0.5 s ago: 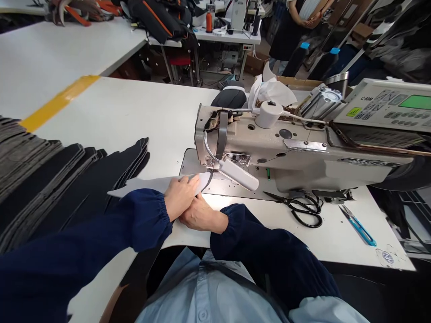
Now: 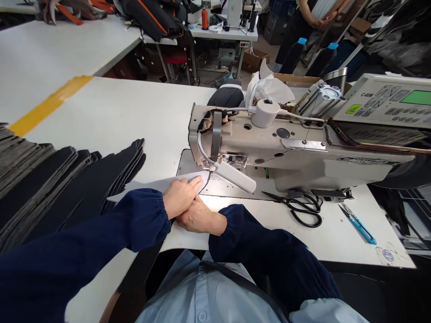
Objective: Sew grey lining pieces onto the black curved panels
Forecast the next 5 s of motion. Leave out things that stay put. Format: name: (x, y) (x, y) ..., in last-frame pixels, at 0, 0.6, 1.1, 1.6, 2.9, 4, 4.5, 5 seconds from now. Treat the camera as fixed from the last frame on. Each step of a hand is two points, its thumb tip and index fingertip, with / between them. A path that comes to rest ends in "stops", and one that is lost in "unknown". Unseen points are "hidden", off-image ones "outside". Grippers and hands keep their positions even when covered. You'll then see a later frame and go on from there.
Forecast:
narrow black fabric strip: (146, 258) (150, 258) (156, 247) (182, 238) (197, 211) (206, 199) (205, 202) (203, 190)
wide grey-backed black panel: (162, 186) (164, 186) (171, 183) (173, 184) (178, 172) (192, 172) (191, 166) (189, 153)
left hand: (189, 192)/(203, 184) (191, 194)/(203, 183) (191, 195)/(202, 188) (182, 198)/(198, 186) (186, 186)/(194, 183) (194, 197)/(204, 192) (193, 195)/(203, 200) (196, 186)/(204, 188)
right hand: (177, 218)/(176, 215) (177, 218)/(177, 214) (172, 226)/(165, 219) (186, 232)/(181, 215) (197, 232)/(195, 208) (199, 227)/(193, 219) (194, 225)/(189, 215) (190, 212)/(188, 198)

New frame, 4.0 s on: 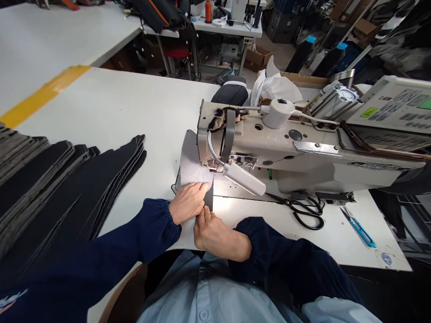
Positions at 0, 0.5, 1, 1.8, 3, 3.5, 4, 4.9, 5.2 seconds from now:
narrow black fabric strip: (209, 199) (207, 202) (205, 189) (207, 170) (178, 211) (180, 206) (182, 201) hidden hidden
wide grey-backed black panel: (195, 170) (194, 165) (191, 151) (191, 134) (177, 197) (153, 238) (142, 244) (165, 231) (165, 230)
curved grey lining piece: hidden hidden hidden hidden outside outside (101, 224) (185, 230) (186, 229)
left hand: (196, 197)/(206, 192) (195, 195)/(205, 200) (198, 185)/(206, 188) (206, 167)/(206, 170) (165, 211)/(165, 213) (25, 183)/(6, 187) (111, 192)/(118, 152) (192, 200)/(201, 188) (194, 198)/(201, 186)
right hand: (201, 227)/(195, 219) (195, 225)/(190, 214) (192, 211)/(190, 198) (193, 195)/(194, 181) (183, 220)/(172, 218) (188, 229)/(176, 233) (180, 232)/(169, 227) (191, 234)/(188, 232) (193, 234)/(190, 231)

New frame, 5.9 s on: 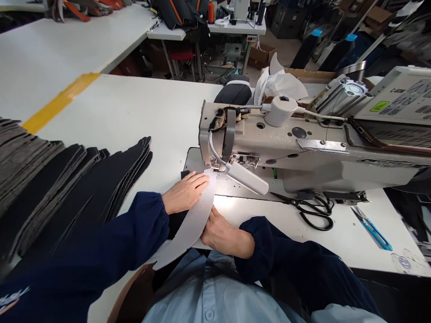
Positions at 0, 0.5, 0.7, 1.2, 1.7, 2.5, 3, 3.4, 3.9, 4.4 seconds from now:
narrow black fabric strip: hidden hidden hidden hidden hidden hidden hidden hidden (203, 185) (203, 173)
wide grey-backed black panel: (175, 222) (183, 189) (184, 183) (188, 167) (189, 163) (189, 152) (186, 150) (184, 146) (180, 149) (174, 145)
curved grey lining piece: (192, 224) (197, 222) (199, 213) (203, 193) (207, 179) (205, 165) (195, 130) (193, 127) (185, 136) (180, 133)
left hand: (198, 194)/(208, 186) (192, 227)/(205, 215) (193, 212)/(205, 206) (198, 191)/(208, 186) (195, 198)/(209, 192) (208, 182)/(207, 183) (208, 185)/(207, 185) (209, 182)/(210, 182) (209, 172)/(207, 174) (203, 158)/(209, 156)
right hand: (203, 231)/(198, 230) (197, 251)/(194, 249) (200, 241)/(197, 241) (206, 214)/(205, 216) (209, 206)/(206, 209) (204, 203)/(201, 201) (202, 205)/(198, 199) (202, 198)/(201, 197) (204, 192)/(202, 181) (204, 194)/(202, 182)

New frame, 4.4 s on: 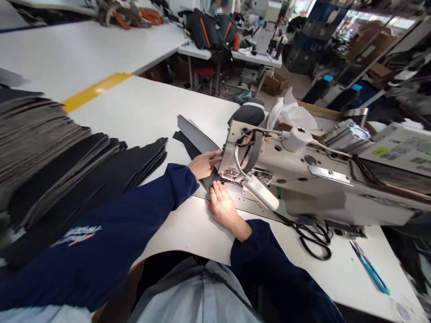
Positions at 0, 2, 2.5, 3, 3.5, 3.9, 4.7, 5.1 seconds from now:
narrow black fabric strip: (111, 182) (156, 244) (174, 238) (177, 232) (177, 237) (177, 239) (182, 237) (193, 236)
wide grey-backed black panel: hidden outside (180, 196) (194, 185) (192, 184) (192, 185) (196, 183) (193, 181)
left hand: (215, 166)/(220, 166) outside (175, 192)/(185, 179) (193, 199)/(206, 192) (198, 201)/(212, 192) (200, 201)/(214, 192) (200, 199)/(213, 191) (204, 197)/(215, 188)
right hand: (210, 201)/(209, 189) (178, 228)/(170, 220) (186, 223)/(188, 211) (187, 221)/(190, 202) (188, 221)/(191, 205) (189, 220)/(192, 208) (190, 221)/(192, 207) (197, 226)/(194, 211)

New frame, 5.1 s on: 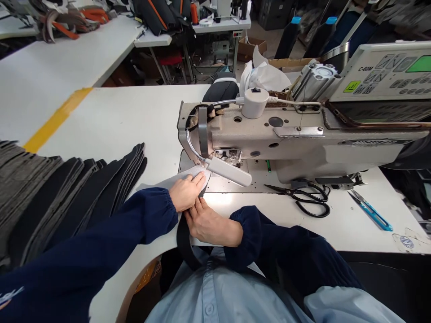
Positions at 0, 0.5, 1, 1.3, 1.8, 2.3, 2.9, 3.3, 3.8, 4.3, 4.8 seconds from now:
narrow black fabric strip: (183, 233) (192, 236) (195, 226) (199, 219) (201, 211) (204, 200) (205, 202) (206, 192) (208, 178) (207, 172) (202, 172)
wide grey-backed black panel: (176, 179) (177, 182) (177, 177) (177, 174) (184, 172) (191, 172) (191, 168) (188, 159) (186, 145) (185, 139) (181, 142)
left hand: (192, 192)/(202, 179) (195, 192)/(204, 180) (187, 188)/(201, 175) (183, 182)/(196, 178) (180, 197)/(191, 188) (191, 201)/(200, 195) (193, 196)/(203, 199) (200, 189)/(202, 194) (204, 177)/(207, 178) (200, 170)/(207, 171) (184, 163)/(189, 156)
right hand: (190, 221)/(185, 208) (196, 228)/(193, 208) (200, 226)/(199, 203) (203, 220)/(201, 199) (204, 225)/(200, 203) (204, 221)/(200, 217) (201, 222)/(197, 217) (199, 210)/(195, 204) (194, 197)/(196, 187) (192, 199)/(194, 184) (194, 199)/(193, 185)

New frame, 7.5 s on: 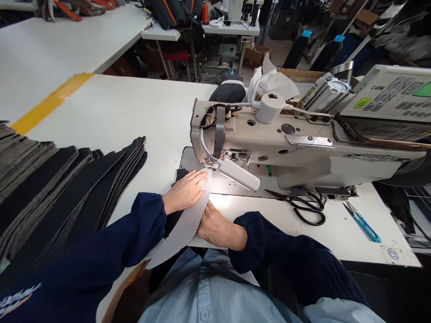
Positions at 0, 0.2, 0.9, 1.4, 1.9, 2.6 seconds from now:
wide grey-backed black panel: (171, 221) (171, 221) (179, 186) (183, 172) (184, 157) (185, 152)
curved grey lining piece: (189, 223) (189, 222) (191, 223) (198, 197) (202, 184) (205, 175)
left hand: (202, 189)/(207, 180) (202, 189)/(208, 180) (188, 217)/(200, 211) (192, 195)/(203, 192) (196, 184)/(204, 181) (198, 183)/(204, 179)
right hand: (198, 224)/(193, 220) (198, 224)/(194, 222) (196, 244)/(192, 243) (203, 219)/(201, 222) (206, 200)/(205, 204) (202, 199)/(201, 200)

